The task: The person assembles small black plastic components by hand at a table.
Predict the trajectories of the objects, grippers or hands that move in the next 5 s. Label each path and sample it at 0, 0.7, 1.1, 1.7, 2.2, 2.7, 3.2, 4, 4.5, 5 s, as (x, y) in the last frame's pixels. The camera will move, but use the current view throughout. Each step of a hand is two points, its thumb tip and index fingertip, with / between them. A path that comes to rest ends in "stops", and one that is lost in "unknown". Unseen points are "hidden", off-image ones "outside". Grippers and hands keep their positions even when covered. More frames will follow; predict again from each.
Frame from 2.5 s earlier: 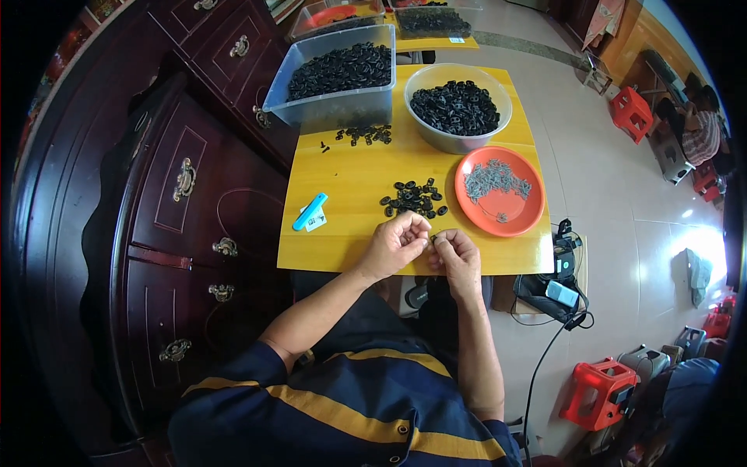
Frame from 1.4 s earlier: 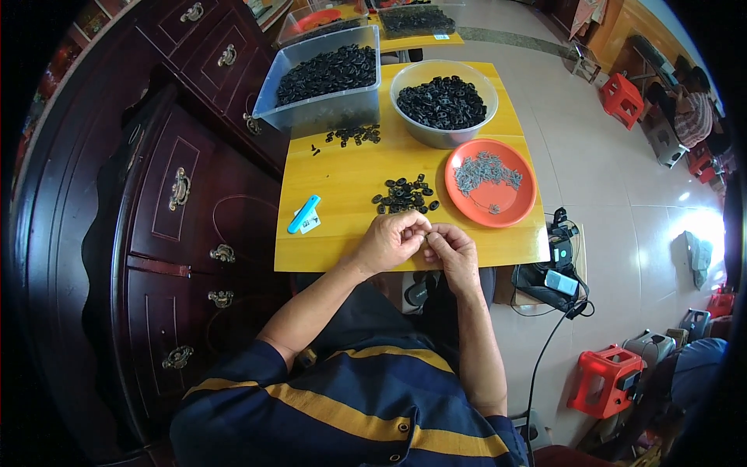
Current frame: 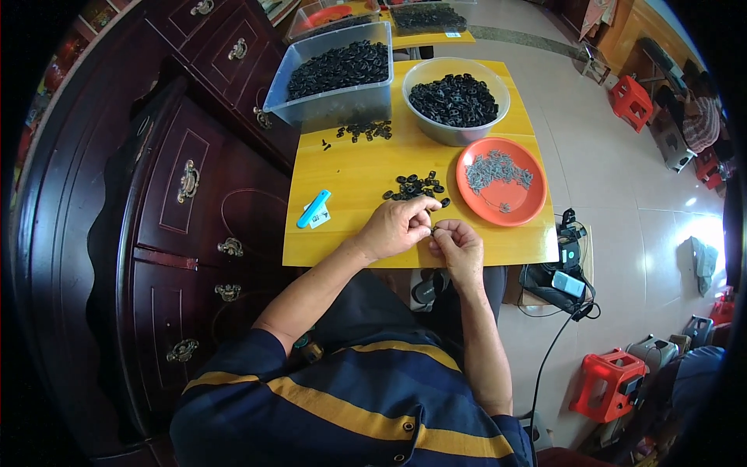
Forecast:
small black oval plastic cap: hidden (412, 225) (414, 224) (418, 223) (418, 219) (426, 223) (427, 227) (435, 227) stops
left hand: (425, 229)/(434, 212) (407, 228)/(411, 219) (408, 230)/(406, 224) (419, 227)/(422, 220) (419, 222)/(420, 217) (423, 229)/(427, 217) (423, 234)/(428, 219) (430, 236)/(445, 216) (441, 232)/(445, 213) (443, 234)/(445, 217)

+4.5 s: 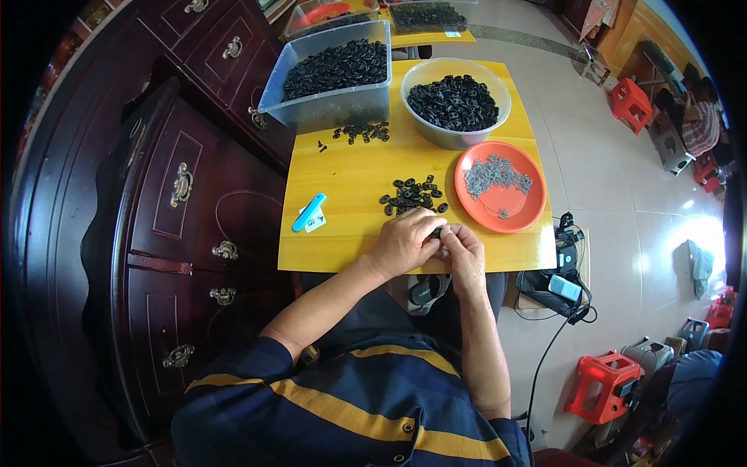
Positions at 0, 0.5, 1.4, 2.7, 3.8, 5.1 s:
left hand: (438, 239)/(443, 219) (440, 240)/(442, 223) (438, 237)/(437, 225) (361, 132)/(360, 108) (432, 208)/(427, 207) (462, 228)/(475, 221)
right hand: (446, 229)/(439, 232) (446, 228)/(437, 233) (445, 228)/(438, 235) (436, 234)/(433, 243) (435, 232)/(433, 240) (468, 226)/(462, 221)

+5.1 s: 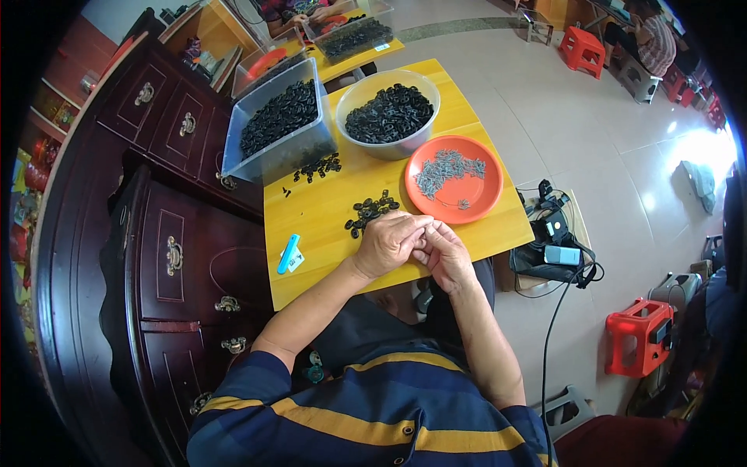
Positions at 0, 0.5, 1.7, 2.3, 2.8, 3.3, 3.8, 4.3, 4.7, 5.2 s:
tiny gray metal spring: hidden hidden (401, 225) (400, 239) (400, 241) (402, 239) hidden hidden hidden hidden
left hand: (421, 230)/(431, 220) (439, 206)/(438, 201) (397, 225)/(398, 224) (397, 240)/(398, 232) (396, 239)/(397, 230) (398, 239)/(401, 227) (402, 217)/(403, 208) (407, 218)/(405, 216) (399, 205)/(399, 208) (402, 225)/(407, 219)
right hand: (431, 226)/(424, 223) (402, 244)/(399, 240) (409, 237)/(408, 232) (408, 241)/(408, 235) (408, 241)/(408, 237) (407, 242)/(407, 236) (411, 239)/(412, 234) (412, 238)/(413, 233) (417, 235)/(416, 230) (418, 231)/(419, 228)

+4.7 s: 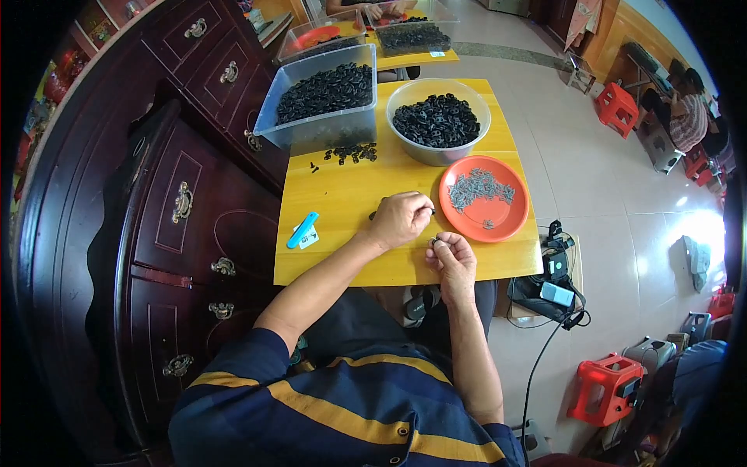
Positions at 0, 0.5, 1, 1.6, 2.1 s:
small black oval plastic cap: (432, 211) (431, 230) (427, 229) (431, 234) (433, 236)
left hand: (428, 209)/(426, 212) (427, 228)/(433, 224) (422, 232)/(431, 223) (428, 234)/(436, 227) (428, 236)/(437, 231)

